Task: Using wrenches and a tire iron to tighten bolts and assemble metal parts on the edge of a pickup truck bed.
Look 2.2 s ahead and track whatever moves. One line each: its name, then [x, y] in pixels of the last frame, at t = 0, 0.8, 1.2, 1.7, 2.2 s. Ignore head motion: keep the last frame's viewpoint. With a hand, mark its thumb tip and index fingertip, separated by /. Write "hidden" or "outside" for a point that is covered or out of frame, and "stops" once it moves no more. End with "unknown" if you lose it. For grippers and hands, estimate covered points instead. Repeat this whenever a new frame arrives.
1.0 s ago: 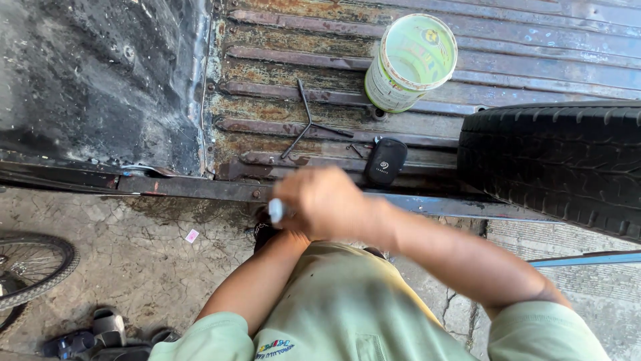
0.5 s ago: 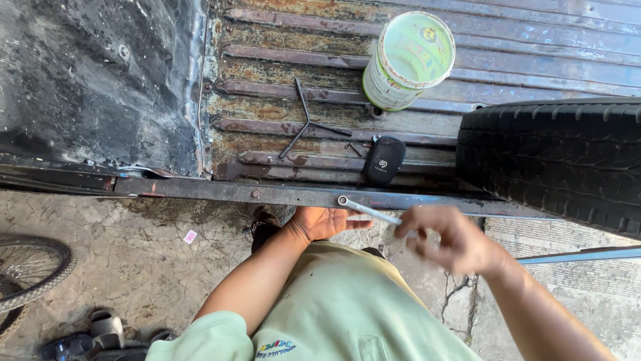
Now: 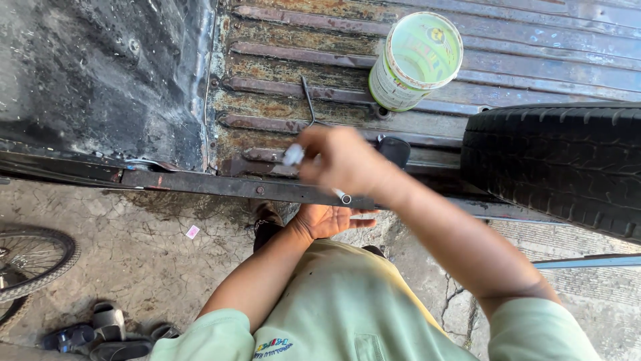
silver combination wrench: [320, 178] [390, 180] [369, 168] [373, 170] [374, 170]
right hand: [304, 172]/[301, 158] [402, 158]/[409, 157] [377, 140]/[386, 143] [385, 145]/[392, 150] [386, 146]/[393, 151]

